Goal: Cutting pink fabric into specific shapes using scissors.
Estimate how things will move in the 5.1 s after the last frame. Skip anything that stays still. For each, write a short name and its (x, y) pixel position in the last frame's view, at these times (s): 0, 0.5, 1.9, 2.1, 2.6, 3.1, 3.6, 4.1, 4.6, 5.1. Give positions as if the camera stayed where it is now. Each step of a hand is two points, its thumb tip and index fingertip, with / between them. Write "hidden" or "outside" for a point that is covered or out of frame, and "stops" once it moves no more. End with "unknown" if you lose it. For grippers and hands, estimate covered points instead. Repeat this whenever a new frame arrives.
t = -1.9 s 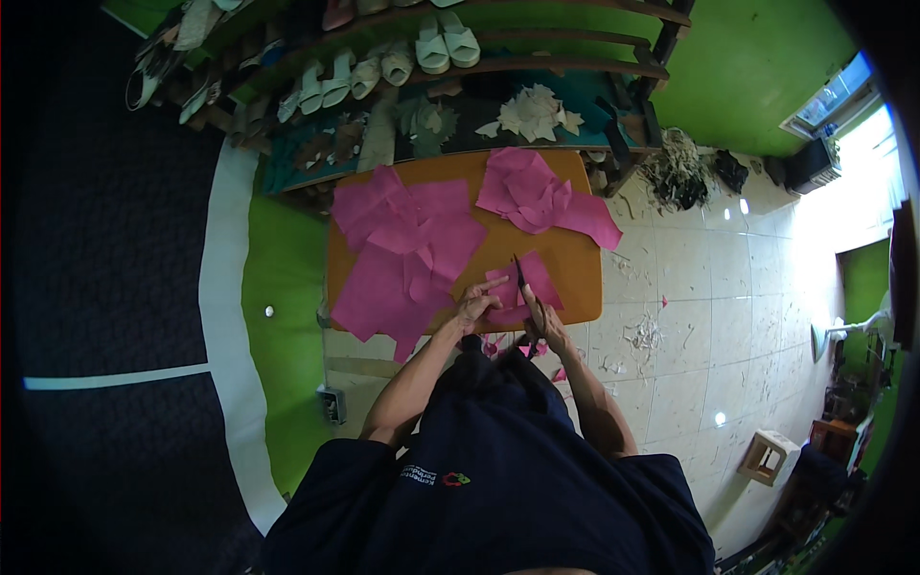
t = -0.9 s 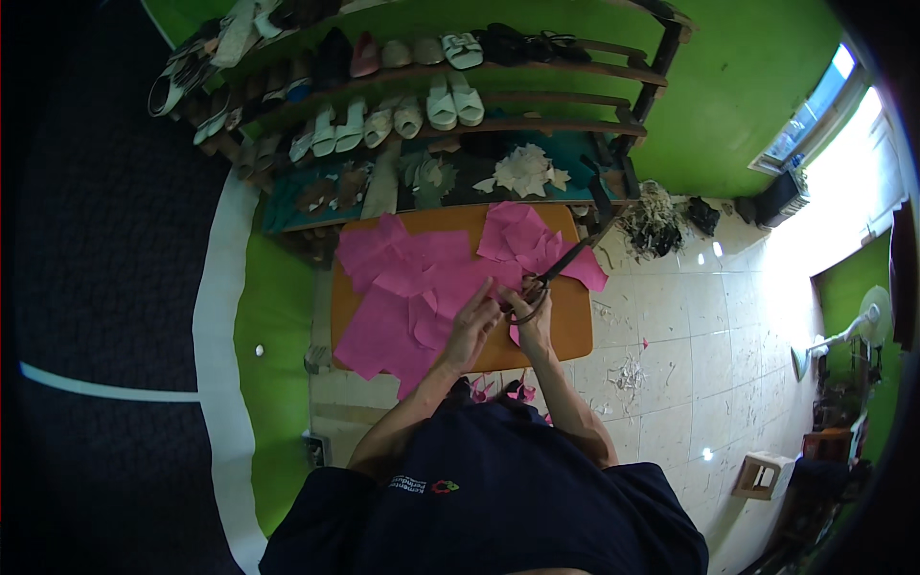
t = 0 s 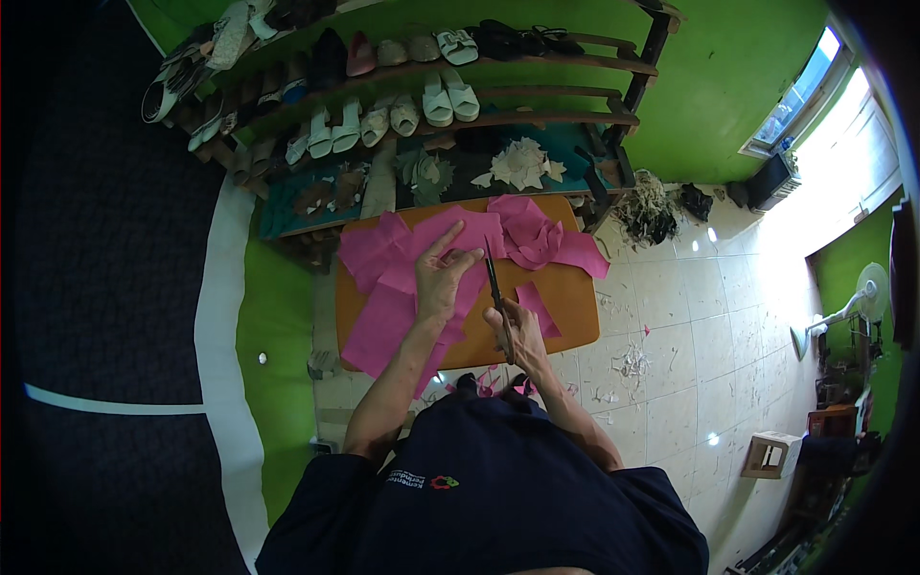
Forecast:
left hand: (479, 255)/(464, 224) (475, 256)/(462, 223) (481, 258)/(467, 220) (488, 266)/(475, 223) (482, 257)/(471, 218) (493, 264)/(485, 226) (490, 263)/(482, 225) (488, 254)/(477, 220) (490, 262)/(482, 224) (489, 259)/(485, 222)

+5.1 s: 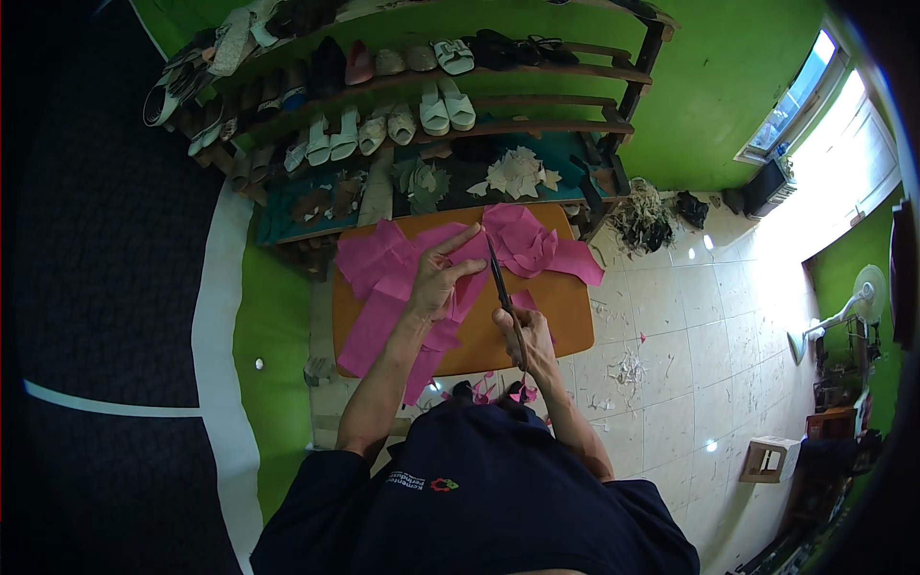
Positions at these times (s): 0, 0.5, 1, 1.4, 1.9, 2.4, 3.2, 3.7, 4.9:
large dark scissors: (505, 299) (500, 300) (503, 300) (506, 300) (506, 303) (508, 303) (510, 310) (512, 307) (519, 310)
pink fabric piece: (460, 259) (459, 261) (462, 265) (462, 268) (463, 271) (462, 272) (461, 279) (465, 281) (471, 290)
left hand: (483, 266)/(479, 229) (477, 258)/(465, 235) (480, 266)/(473, 236) (476, 264)/(473, 234) (476, 271)/(474, 244) (475, 273)/(476, 247) (468, 276)/(471, 248) (481, 286)/(484, 254) (488, 304)/(494, 270)
right hand: (493, 310)/(507, 335) (489, 311)/(500, 330) (491, 308)/(506, 334) (493, 311)/(510, 339) (494, 310)/(507, 334) (495, 313)/(512, 338) (497, 324)/(516, 341) (499, 319)/(517, 342) (505, 326)/(526, 344)

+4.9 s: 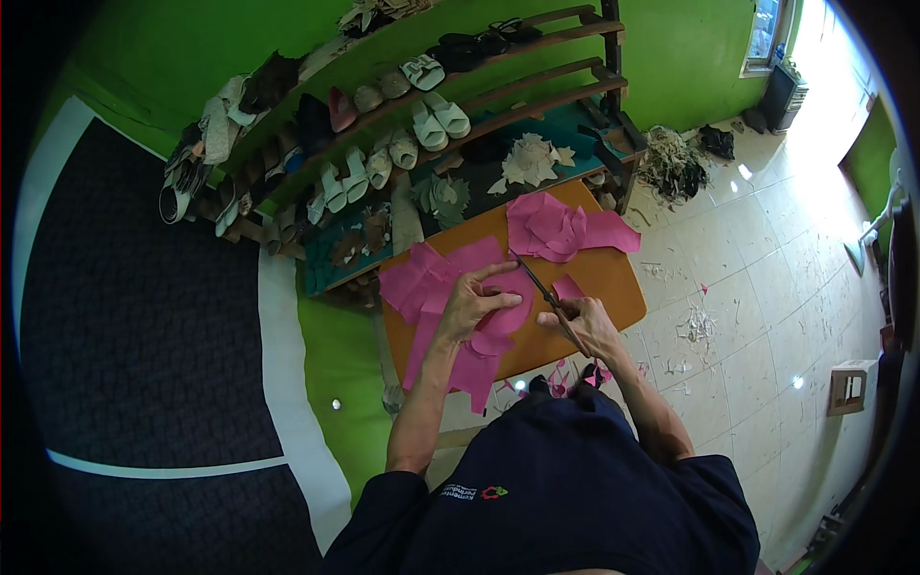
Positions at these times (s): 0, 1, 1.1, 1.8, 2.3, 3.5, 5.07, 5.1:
large dark scissors: (551, 299) (542, 317) (540, 315) (534, 303) stops
pink fabric piece: (497, 292) (484, 281) (480, 276) (481, 272) (484, 274) (485, 268) (484, 285) (481, 287)
left hand: (516, 301)/(516, 267) (489, 284)/(480, 262) (492, 278)/(481, 254) (503, 272)/(483, 241) (505, 274)/(487, 244) (503, 271)/(485, 240) (495, 278)/(490, 237) (491, 275)/(486, 236)
right hand: (538, 319)/(567, 330) (535, 334)/(557, 350) (532, 332)/(551, 346) (521, 317)/(536, 325) (519, 319)/(542, 327) (521, 322)/(546, 334) (530, 324)/(562, 335) (530, 325)/(562, 337)

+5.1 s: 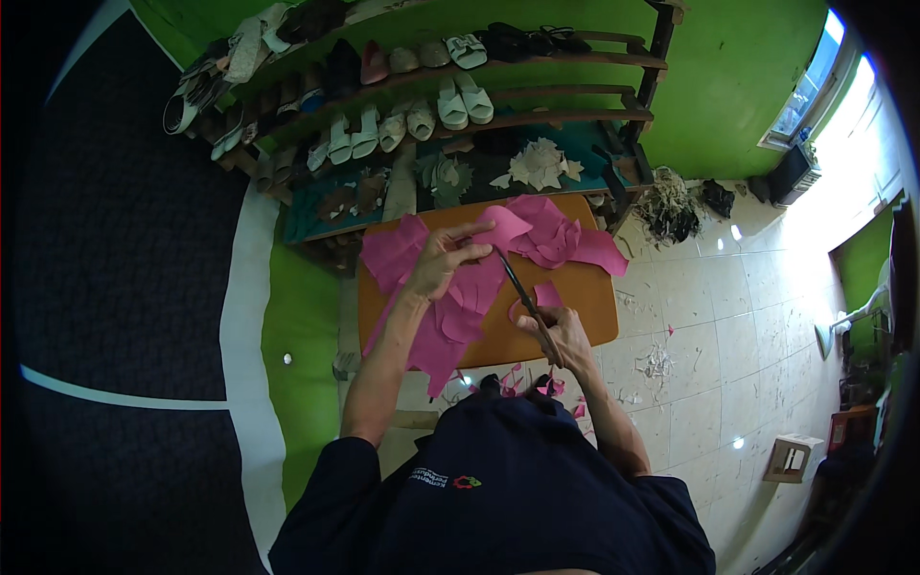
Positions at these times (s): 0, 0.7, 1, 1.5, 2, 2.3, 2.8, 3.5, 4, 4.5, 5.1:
left hand: (489, 261)/(493, 222) (497, 271)/(508, 233) (498, 265)/(506, 230) (500, 269)/(514, 240) (496, 264)/(507, 234) (495, 266)/(502, 235) (497, 262)/(500, 229) (491, 265)/(499, 237) (495, 268)/(505, 239) stops

